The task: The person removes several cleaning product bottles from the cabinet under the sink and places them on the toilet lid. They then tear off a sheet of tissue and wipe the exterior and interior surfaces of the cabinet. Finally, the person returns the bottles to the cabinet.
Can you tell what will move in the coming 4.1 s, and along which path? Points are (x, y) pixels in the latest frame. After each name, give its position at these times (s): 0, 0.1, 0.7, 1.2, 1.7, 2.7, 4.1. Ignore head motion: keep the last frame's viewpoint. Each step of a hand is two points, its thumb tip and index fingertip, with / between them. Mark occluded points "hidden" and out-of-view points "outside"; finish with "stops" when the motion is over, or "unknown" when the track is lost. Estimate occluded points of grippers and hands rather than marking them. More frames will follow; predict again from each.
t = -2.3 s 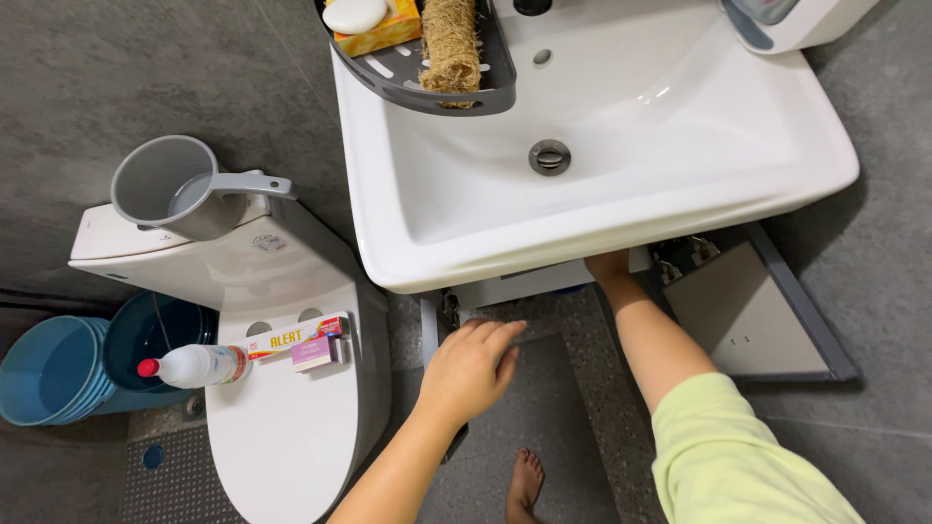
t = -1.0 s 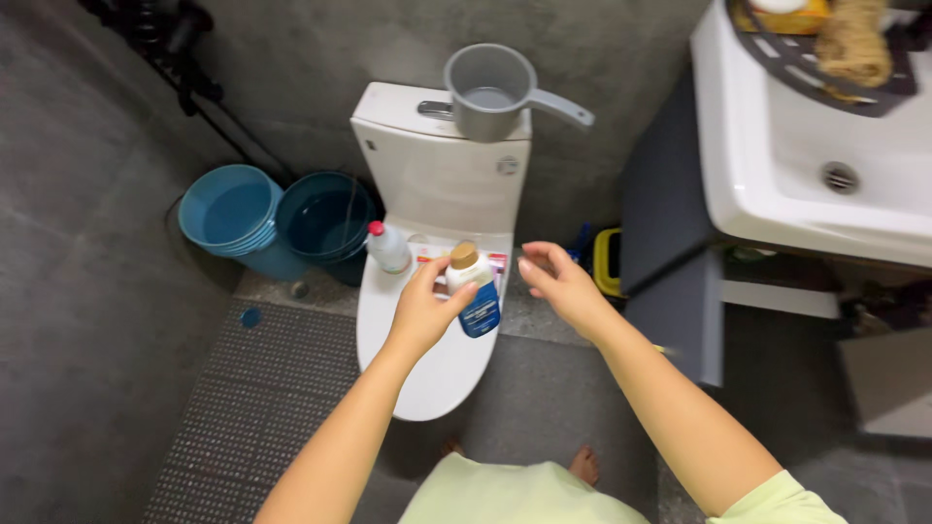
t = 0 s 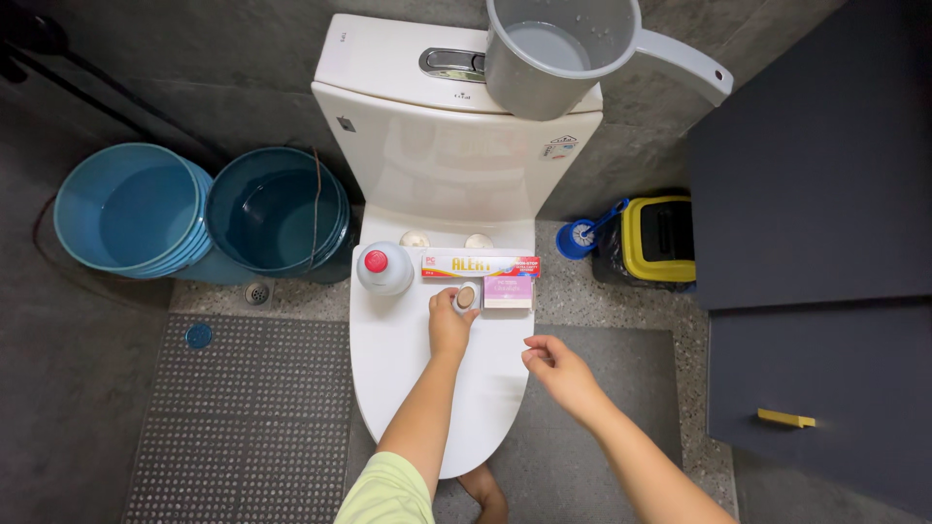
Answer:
small blue and white bottle with tan cap: (466, 300) (465, 300) (479, 273) stops
left hand: (477, 312)/(455, 293) (479, 313)/(457, 292) (513, 293)/(504, 276) outside outside outside (741, 415)/(695, 356)
right hand: (525, 357)/(528, 344) (527, 357)/(529, 345) (607, 359)/(604, 341) outside (927, 349)/outside (868, 277)/(880, 267) (766, 374)/(736, 336)

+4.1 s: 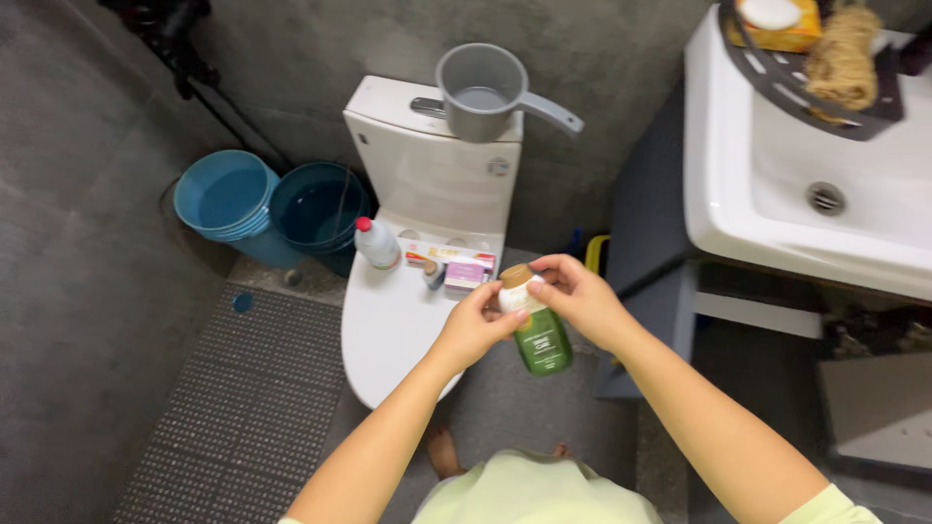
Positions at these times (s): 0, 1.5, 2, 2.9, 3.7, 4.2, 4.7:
small green and white bottle with tan cap: (534, 320) (403, 275) (409, 255) stops
green and white tube: hidden hidden hidden hidden hidden (743, 345) (797, 388)
left hand: (523, 315)/(515, 287) (407, 287)/(394, 272) (405, 275)/(396, 255) (734, 328)/(751, 307) (718, 322)/(731, 309) (726, 328)/(738, 314) (742, 334)/(755, 326)
right hand: (537, 284)/(534, 269) (444, 327)/(448, 325) (450, 315)/(455, 310) (727, 330)/(723, 319) (693, 250)/(701, 241) (756, 322)/(746, 320) (821, 359)/(788, 351)

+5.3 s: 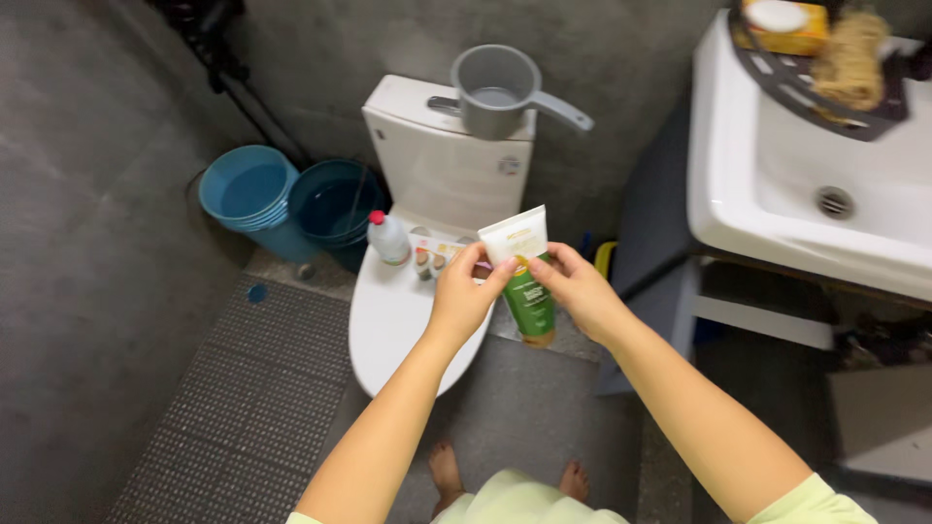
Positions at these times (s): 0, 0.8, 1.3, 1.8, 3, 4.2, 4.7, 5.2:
green and white tube: (526, 279) (383, 276) (395, 270) (404, 253) stops
white Tuff bottle with blue cap: hidden hidden hidden hidden hidden hidden (730, 368) (777, 425)
left hand: (513, 264)/(503, 255) (379, 284)/(370, 281) (393, 276)/(384, 272) (394, 277)/(371, 273) (771, 386)/(788, 356) (763, 340)/(781, 325) (758, 343)/(772, 326) (778, 351)/(788, 337)
right hand: (536, 263)/(528, 253) (417, 303)/(424, 300) (416, 302)/(423, 301) (417, 303)/(424, 301) (793, 422)/(780, 409) (690, 274)/(693, 265) (746, 358)/(745, 351) (822, 422)/(782, 401)

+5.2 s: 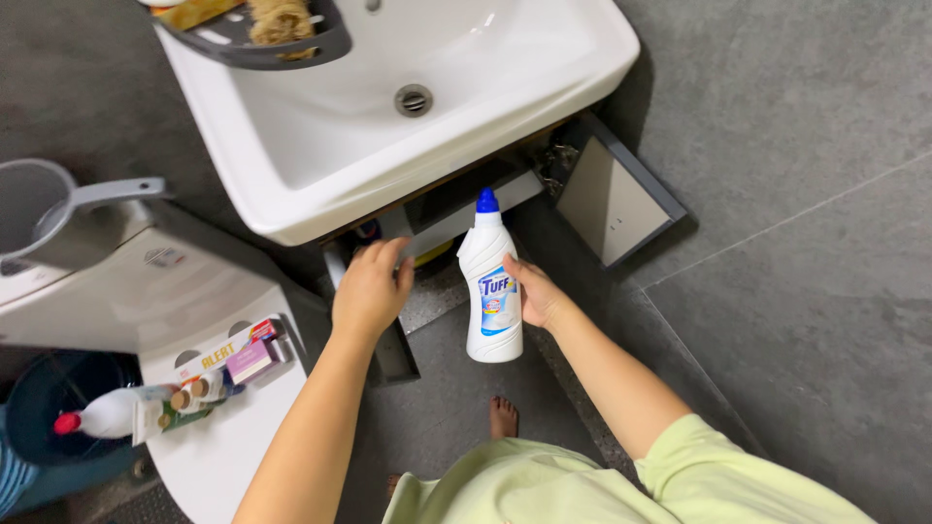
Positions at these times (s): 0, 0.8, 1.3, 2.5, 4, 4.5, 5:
white Tuff bottle with blue cap: (492, 284) (64, 479) outside (170, 446) stops
left hand: (405, 260)/(404, 242) outside outside (154, 496)/(84, 510) (408, 255)/(411, 240) (395, 254)/(405, 221) (393, 256)/(402, 222)
right hand: (506, 257)/(486, 261) (4, 517)/(1, 478) outside/(141, 519) (141, 494)/(160, 480) (427, 240)/(434, 223) (380, 247)/(381, 238) (386, 247)/(391, 233)

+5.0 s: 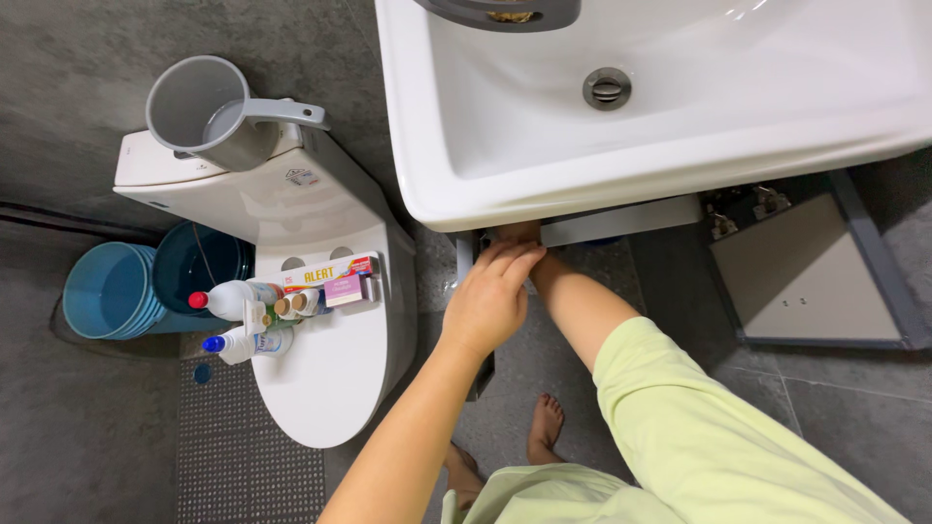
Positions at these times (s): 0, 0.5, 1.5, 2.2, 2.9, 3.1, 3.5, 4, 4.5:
blue Domex bottle with red cap: hidden (571, 272) (621, 373) (258, 382) (251, 398) (253, 375) (252, 367) (259, 354) (259, 354)
dark grey cabinet door with gold handle: (466, 274) (466, 274) (466, 274) (466, 274) (466, 274) (466, 274) (466, 274) (466, 274) (483, 288)
left hand: (516, 282)/(539, 248) (514, 283)/(537, 254) (596, 323)/(604, 276) (172, 405)/(166, 356) (255, 411)/(223, 406) (256, 388)/(225, 386) (261, 379)/(223, 376) (240, 383)/(221, 377) (432, 364)/(433, 345)
right hand: (491, 231)/(500, 216) (569, 281)/(581, 246) (635, 379)/(554, 373) (268, 414)/(266, 369) (286, 424)/(296, 396) (292, 412)/(304, 390) (299, 405)/(310, 386) (298, 365)/(305, 348) (465, 361)/(490, 322)

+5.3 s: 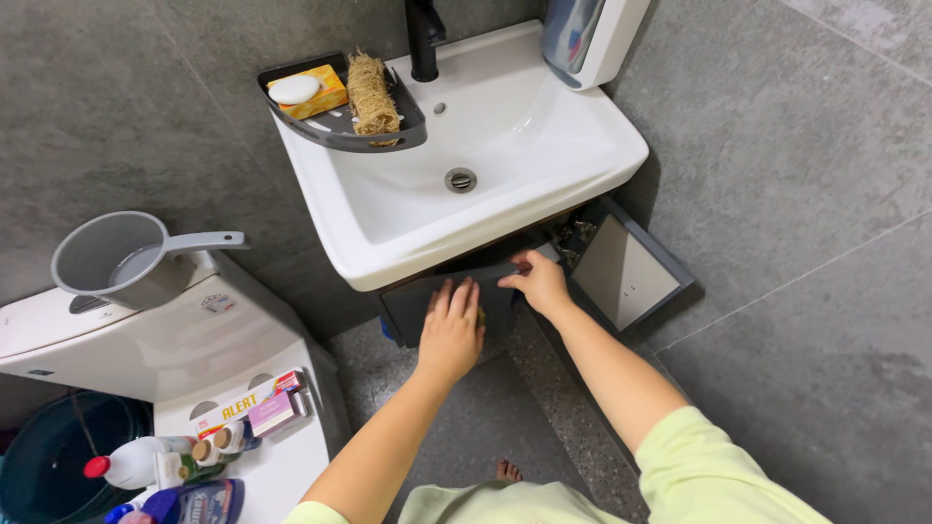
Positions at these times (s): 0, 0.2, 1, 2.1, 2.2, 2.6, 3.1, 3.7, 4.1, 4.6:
dark grey cabinet door with pale inner panel: (629, 269) (629, 269) (618, 281) (567, 245) (569, 244) (548, 257) stops
white toilet paper roll: hidden hidden hidden hidden hidden outside outside outside outside (498, 49)
left hand: (482, 329)/(474, 283) (482, 319)/(473, 274) (579, 330)/(573, 311) (511, 292)/(503, 286) (516, 291)/(509, 288) (501, 124)/(501, 115) outside outside outside outside
right hand: (502, 284)/(516, 265) (495, 267)/(508, 249) (652, 292)/(666, 273) (522, 245)/(527, 256) (523, 250)/(526, 264) (522, 155)/(521, 165) outside outside (524, 9)/outside (573, 105)/(578, 106)

